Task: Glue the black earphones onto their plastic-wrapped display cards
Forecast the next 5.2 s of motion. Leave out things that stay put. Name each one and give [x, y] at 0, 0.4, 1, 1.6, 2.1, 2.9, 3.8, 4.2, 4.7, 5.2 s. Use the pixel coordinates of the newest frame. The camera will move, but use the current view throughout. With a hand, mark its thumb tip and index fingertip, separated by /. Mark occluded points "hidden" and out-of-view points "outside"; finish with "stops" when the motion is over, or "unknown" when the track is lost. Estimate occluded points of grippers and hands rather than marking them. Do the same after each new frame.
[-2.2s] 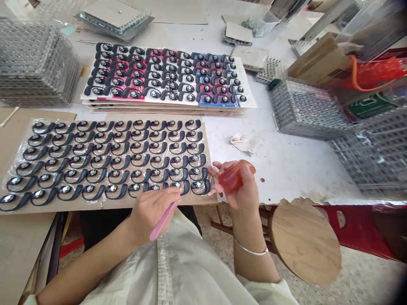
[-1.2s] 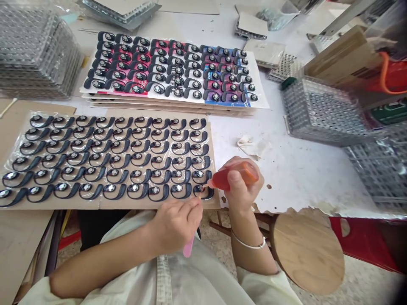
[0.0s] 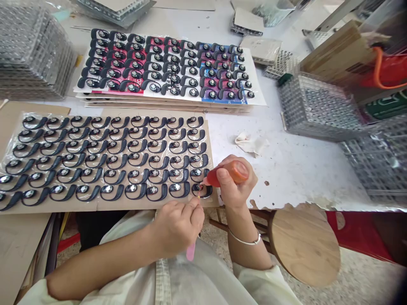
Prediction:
red glue squeeze bottle: [227, 174] [229, 174] [233, 179] [237, 182] [234, 183] [234, 203] [238, 207] stops
pink tweezers: [194, 232] [194, 232] [194, 233] [193, 232] [192, 233] [188, 225] [164, 207] stops
left hand: [196, 211]/[200, 208] [195, 211]/[200, 208] [197, 210]/[200, 208] [195, 209]/[200, 208] [194, 208]/[200, 207] [193, 208]/[199, 207] [176, 193]/[179, 190] stops
right hand: [217, 169]/[221, 167] [218, 169]/[223, 168] [221, 174]/[226, 172] [225, 179]/[230, 174] [221, 181]/[228, 175] [219, 198]/[232, 188] [229, 207]/[234, 194] [231, 209]/[233, 194] [223, 208]/[230, 192] [229, 208]/[233, 194]

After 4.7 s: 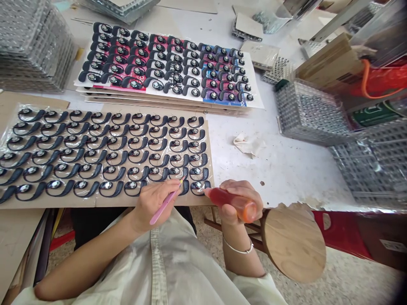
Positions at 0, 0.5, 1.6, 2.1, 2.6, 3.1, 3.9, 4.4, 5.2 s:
red glue squeeze bottle: [232, 203] [235, 204] [269, 166] [232, 166] [219, 165] [219, 165] [220, 166] [222, 167] [227, 170]
pink tweezers: [165, 203] [165, 204] [181, 213] [185, 214] [189, 218] [189, 218] [189, 219] [189, 219] [185, 217]
left hand: [177, 191]/[180, 189] [177, 191]/[180, 190] [184, 198]/[192, 195] [187, 195]/[193, 195] [191, 199]/[194, 197] [191, 199]/[194, 197] [191, 199]/[194, 198] [191, 198]/[194, 198] [184, 200]/[191, 197]
right hand: [222, 206]/[229, 190] [228, 205]/[232, 192] [290, 160]/[262, 159] [232, 162]/[227, 158] [209, 163]/[212, 161] [209, 163]/[213, 160] [209, 161]/[216, 160] [211, 163]/[217, 161] [217, 165]/[222, 163]

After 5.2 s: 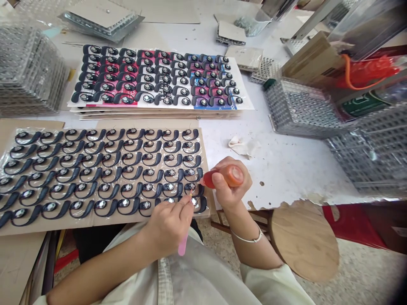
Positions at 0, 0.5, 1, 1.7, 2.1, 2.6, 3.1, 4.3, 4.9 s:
red glue squeeze bottle: [223, 177] [220, 177] [221, 184] [225, 194] [226, 192] [224, 193] [223, 193] stops
pink tweezers: [186, 228] [186, 227] [186, 227] [161, 220] stops
left hand: [185, 210]/[191, 206] [185, 211]/[191, 206] [187, 209]/[192, 206] [173, 203]/[176, 200] stops
right hand: [212, 173]/[217, 170] [207, 174]/[214, 171] [206, 182]/[214, 175] [210, 193]/[217, 184] [213, 191]/[218, 181] [214, 192]/[217, 181] [212, 193]/[215, 182] stops

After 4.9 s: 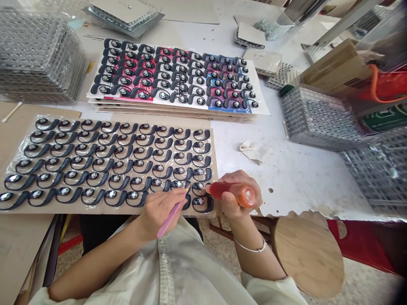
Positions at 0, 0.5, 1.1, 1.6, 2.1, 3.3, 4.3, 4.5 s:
red glue squeeze bottle: [232, 193] [317, 158] [251, 148] [226, 153] [222, 153] [225, 155] [226, 159] [258, 167]
pink tweezers: [171, 215] [167, 197] [192, 201] [197, 206] [198, 205] [197, 206] [197, 206] [193, 203]
left hand: [182, 201]/[186, 198] [185, 192]/[186, 191] [193, 188]/[203, 187] [199, 190]/[202, 189] [200, 189]/[202, 190] [198, 190]/[201, 190] [197, 191]/[201, 190] [193, 191]/[199, 189]
right hand: [221, 193]/[225, 182] [365, 153]/[309, 148] [252, 141]/[241, 143] [216, 149]/[219, 152] [210, 148]/[215, 153] [212, 149]/[218, 152] [211, 153]/[221, 156] [240, 163]/[246, 157]

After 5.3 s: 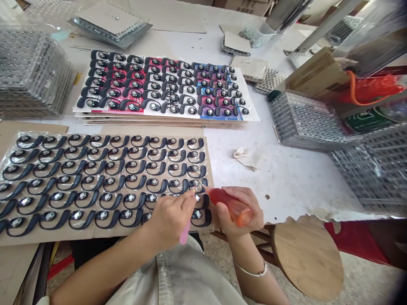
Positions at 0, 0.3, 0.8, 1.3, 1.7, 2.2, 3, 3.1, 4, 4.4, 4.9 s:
red glue squeeze bottle: [230, 206] [227, 205] [228, 209] [232, 185] [232, 187] [231, 188] [227, 192] [226, 192] [281, 171] [240, 141] [236, 149]
pink tweezers: [188, 219] [189, 219] [188, 220] [137, 228] [137, 228] [137, 228] [138, 228] [138, 228] [132, 231] [172, 207] [192, 201]
left hand: [190, 205]/[195, 201] [190, 205]/[195, 202] [189, 205]/[196, 201] [153, 206]/[155, 202] [152, 208]/[152, 204] [153, 208]/[153, 205] [154, 209]/[153, 206] [154, 209]/[154, 206] [153, 208]/[153, 206] [178, 192]/[185, 187] [191, 189]/[200, 182]
right hand: [215, 200]/[227, 191] [212, 200]/[224, 191] [214, 201]/[225, 194] [218, 178]/[223, 177] [219, 181]/[223, 179] [219, 183]/[223, 180] [215, 188]/[219, 181] [214, 188]/[218, 181] [282, 161]/[266, 161] [244, 128]/[233, 131] [231, 144]/[228, 145]

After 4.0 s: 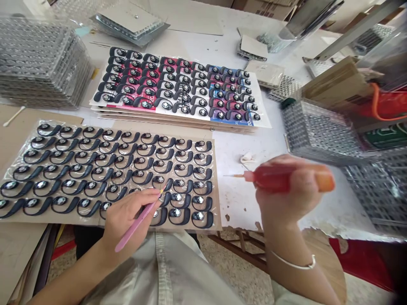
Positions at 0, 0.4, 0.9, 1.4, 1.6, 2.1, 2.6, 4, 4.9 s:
red glue squeeze bottle: [291, 179] [249, 146] [245, 154] [233, 156] [230, 157] [228, 158] [229, 157] [235, 158] [231, 159]
pink tweezers: [137, 222] [177, 204] [196, 200] [200, 201] stops
left hand: [158, 202]/[159, 200] [183, 190]/[191, 186] [196, 189]/[205, 183] [200, 186]/[204, 187] [202, 186]/[206, 186] [201, 188]/[204, 187] stops
right hand: [293, 169]/[275, 167] [255, 134]/[243, 135] [241, 149]/[236, 149] [222, 153]/[225, 153] [219, 154]/[222, 153] [216, 154]/[221, 155] [217, 153]/[222, 154] [223, 153]/[227, 154] [217, 156]/[224, 155]

